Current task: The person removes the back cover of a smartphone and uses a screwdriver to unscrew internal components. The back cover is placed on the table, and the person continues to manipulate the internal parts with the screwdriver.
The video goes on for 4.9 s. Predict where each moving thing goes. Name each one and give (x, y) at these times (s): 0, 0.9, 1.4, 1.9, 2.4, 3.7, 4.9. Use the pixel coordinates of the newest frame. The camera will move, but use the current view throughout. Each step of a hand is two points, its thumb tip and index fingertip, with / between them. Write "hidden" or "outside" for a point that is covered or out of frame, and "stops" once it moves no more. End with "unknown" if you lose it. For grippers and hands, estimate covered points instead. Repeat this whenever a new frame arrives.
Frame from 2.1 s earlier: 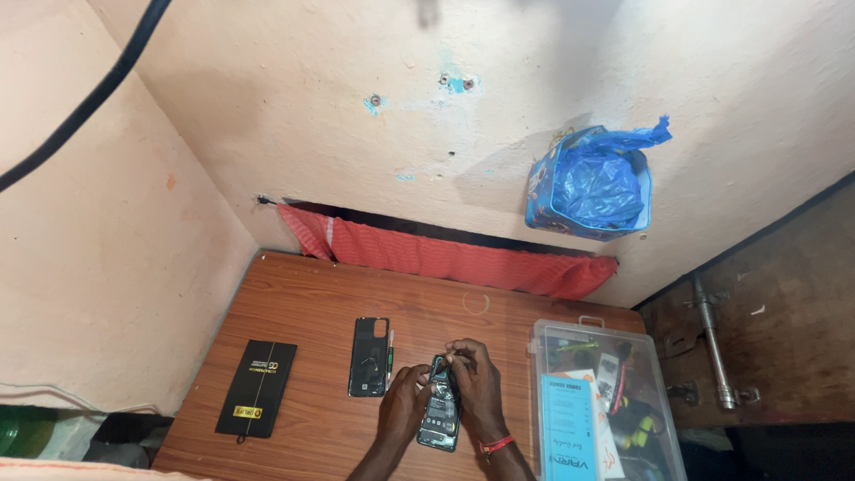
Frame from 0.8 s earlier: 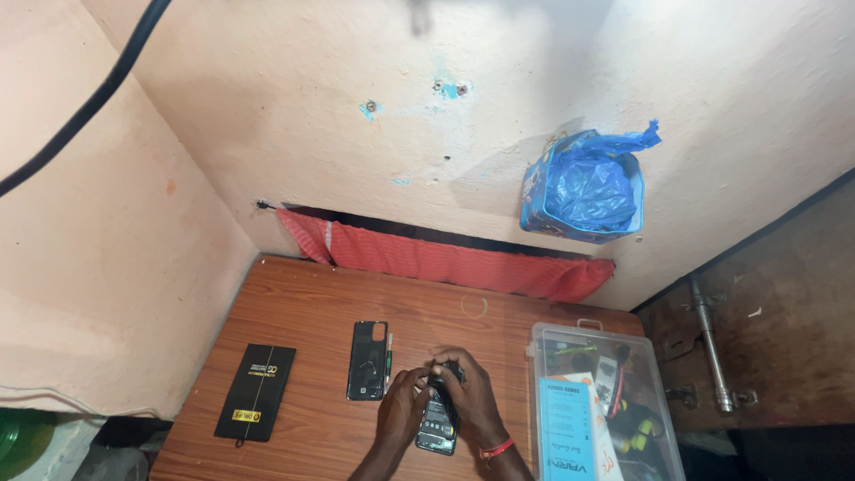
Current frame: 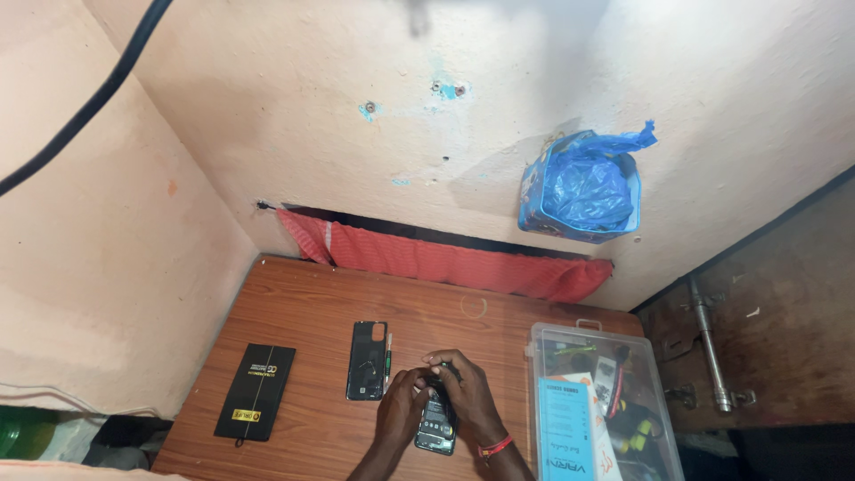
opened black smartphone: (437, 408) (445, 407) (455, 399) (447, 390) (441, 390) (435, 388) (434, 390)
small precision screwdriver: (436, 370) (476, 357) (496, 373) (493, 376) (461, 357) (424, 341) (413, 351)
left hand: (431, 391)/(428, 373) (457, 429)/(421, 382) (431, 417)/(443, 367) (416, 391)/(451, 367) (432, 426)/(414, 388) (427, 411)/(407, 384) (426, 410)/(407, 384)
right hand: (436, 369)/(433, 365) (476, 356)/(487, 342) (504, 370)/(516, 358) (501, 370)/(515, 360) (469, 351)/(479, 342) (429, 335)/(436, 328) (416, 344)/(414, 340)

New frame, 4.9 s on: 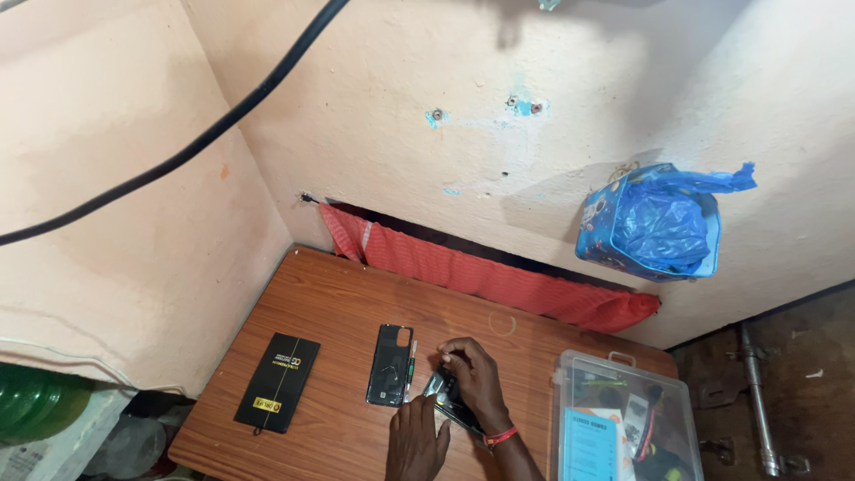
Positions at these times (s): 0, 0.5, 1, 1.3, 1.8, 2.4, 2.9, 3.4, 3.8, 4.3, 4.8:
small precision screwdriver: (444, 362) (445, 360) (445, 363) (442, 363) (442, 359) (445, 357) (445, 357) (444, 357) (445, 358) (447, 356) (464, 360)
left hand: (448, 424)/(432, 394) (449, 425)/(432, 394) (448, 426)/(432, 395) (449, 424)/(434, 393) (449, 392)/(434, 368) (446, 389)/(433, 369) (446, 388)/(433, 368) (446, 390)/(434, 370) (446, 389)/(433, 369) (444, 390)/(432, 371) (438, 405)/(429, 374)
right hand: (447, 356)/(446, 351) (449, 351)/(448, 347) (447, 354)/(449, 350) (441, 356)/(449, 351) (444, 352)/(451, 347) (448, 350)/(446, 344) (450, 352)/(451, 346) (442, 350)/(447, 345) (446, 350)/(450, 344) (452, 349)/(449, 343) (474, 357)/(479, 346)

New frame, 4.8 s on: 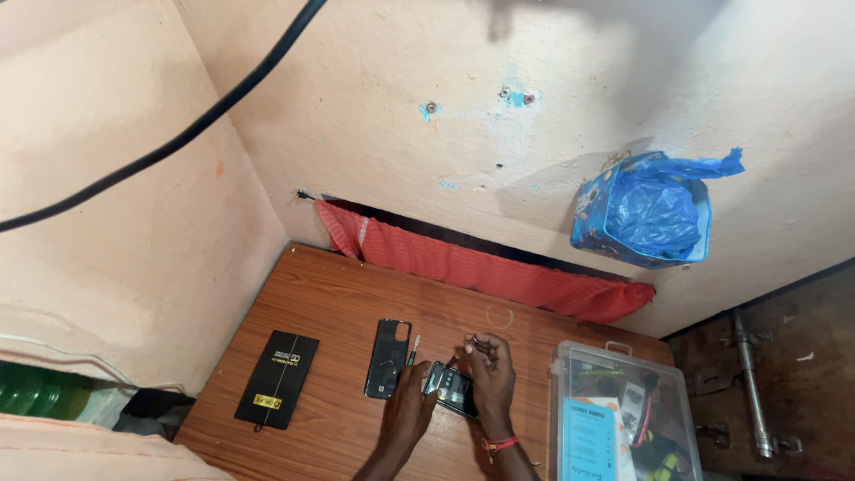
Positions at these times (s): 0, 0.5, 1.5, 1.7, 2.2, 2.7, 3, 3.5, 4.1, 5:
small precision screwdriver: (462, 351) (460, 361) (444, 366) stops
right hand: (471, 348)/(477, 337) (468, 360)/(473, 351) (445, 366)/(454, 358) (441, 366)/(447, 364) (441, 361)/(447, 360) (447, 361)/(443, 356) (445, 357)/(447, 353) (450, 356)/(445, 353) (445, 360)/(448, 351) (447, 358)/(454, 352)

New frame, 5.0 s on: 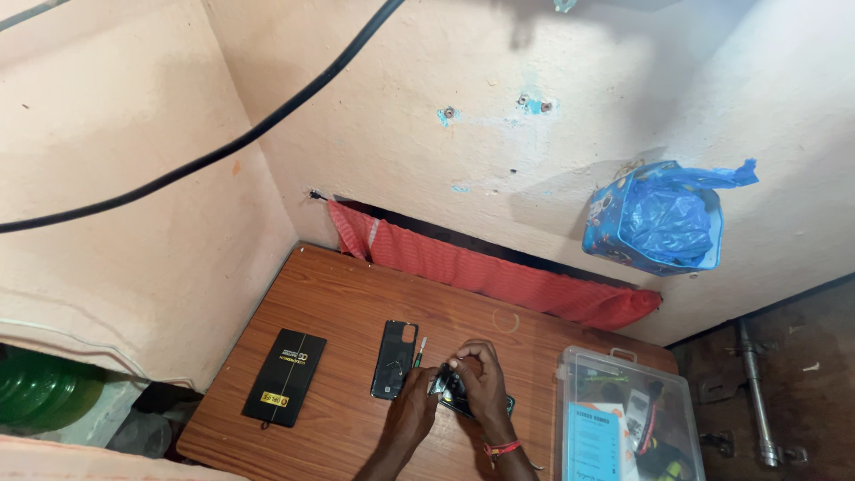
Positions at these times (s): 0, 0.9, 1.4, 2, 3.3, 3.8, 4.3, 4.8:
left hand: (439, 395)/(437, 368) (442, 394)/(440, 368) (439, 395)/(437, 370) (438, 396)/(436, 369) (397, 373)/(399, 366) (435, 388)/(439, 373) stops
right hand: (453, 360)/(460, 354) (461, 360)/(466, 352) (468, 364)/(473, 353) (470, 366)/(476, 354) (469, 358)/(479, 346) (469, 373)/(477, 362) (461, 376)/(468, 364) (452, 375)/(461, 370)

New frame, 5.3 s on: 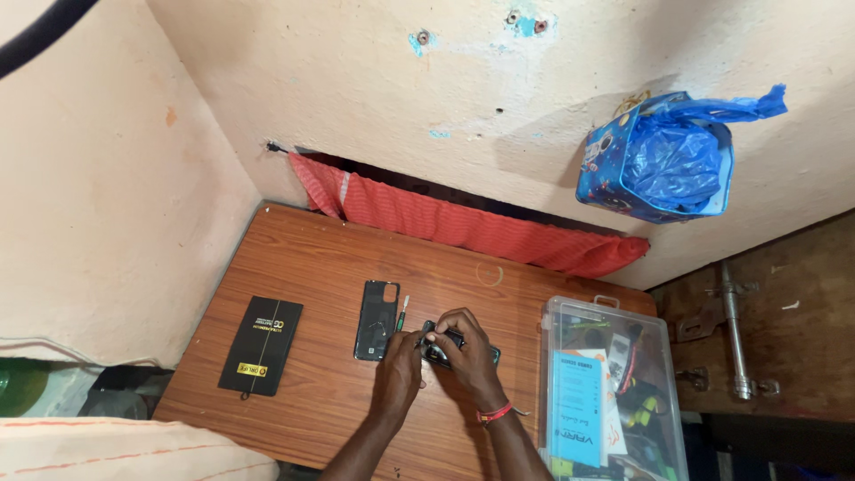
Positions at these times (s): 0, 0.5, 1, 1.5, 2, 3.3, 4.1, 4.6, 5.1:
right hand: (430, 335)/(441, 331) (433, 333)/(439, 329) (441, 334)/(438, 327) (434, 340)/(437, 332) (431, 334)/(439, 329) (437, 331)/(432, 326) (439, 328)/(434, 324) (435, 332)/(435, 321) (443, 321)/(446, 310)

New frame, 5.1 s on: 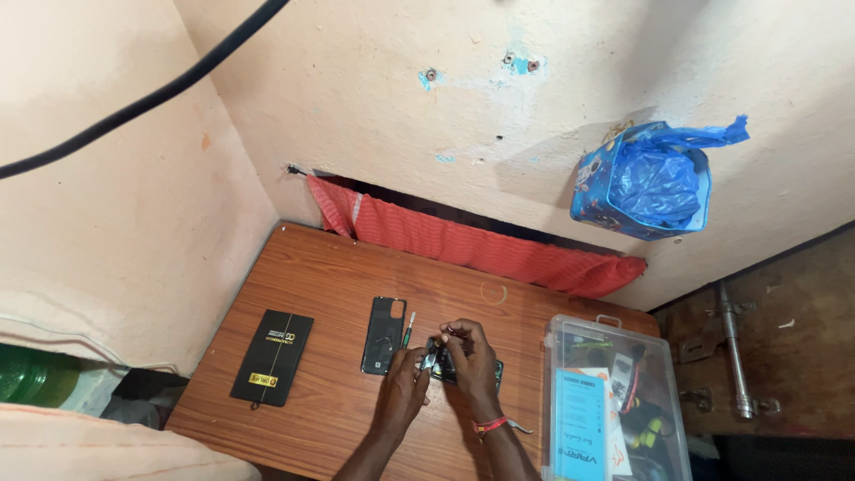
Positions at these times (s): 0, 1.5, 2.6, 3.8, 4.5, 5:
small precision screwdriver: (442, 338) (426, 352) (433, 345) (427, 347) (431, 343) (433, 342)
right hand: (448, 337)/(451, 326) (425, 349)/(431, 342) (434, 343)/(432, 339) (429, 344)/(431, 338) (431, 338)/(431, 333) (435, 338)/(433, 333)

